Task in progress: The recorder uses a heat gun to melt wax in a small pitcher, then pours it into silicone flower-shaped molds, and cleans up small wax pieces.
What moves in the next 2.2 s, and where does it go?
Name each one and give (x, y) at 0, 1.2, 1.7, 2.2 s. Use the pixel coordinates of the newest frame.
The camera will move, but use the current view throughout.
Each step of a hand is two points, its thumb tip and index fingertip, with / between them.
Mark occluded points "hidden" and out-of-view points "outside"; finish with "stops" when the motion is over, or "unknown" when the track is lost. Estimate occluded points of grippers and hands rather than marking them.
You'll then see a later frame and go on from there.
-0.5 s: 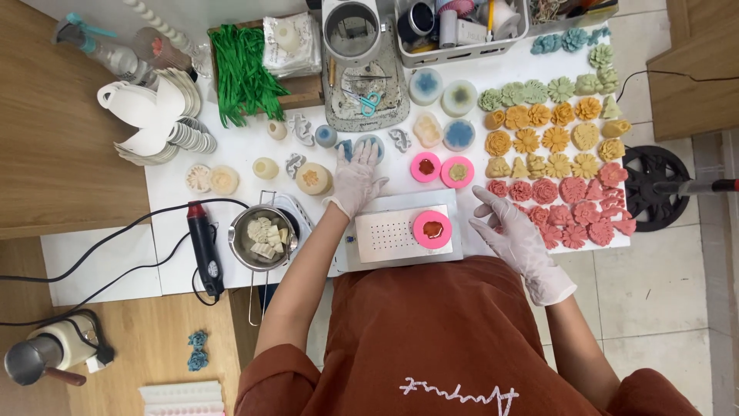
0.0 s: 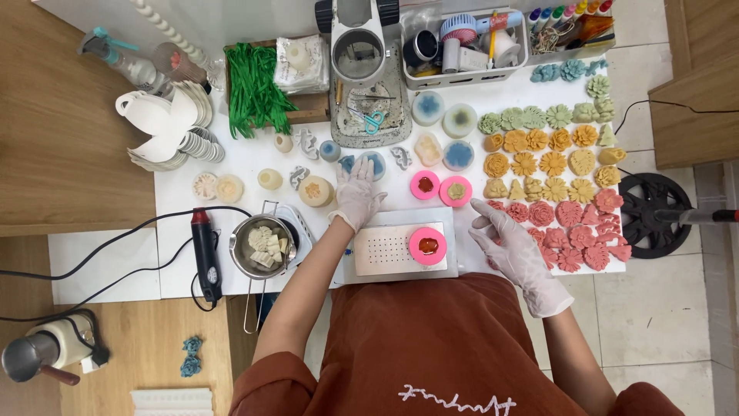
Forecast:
round translucent silicone mold with blue wax: (371, 165) (423, 159) (430, 184) (400, 212)
left hand: (384, 195)/(369, 161) (458, 162)/(416, 136) (406, 180)/(424, 189) (371, 205)/(387, 213)
right hand: (474, 237)/(475, 205) (463, 178)/(469, 132) (465, 172)/(440, 140) (416, 205)/(408, 200)

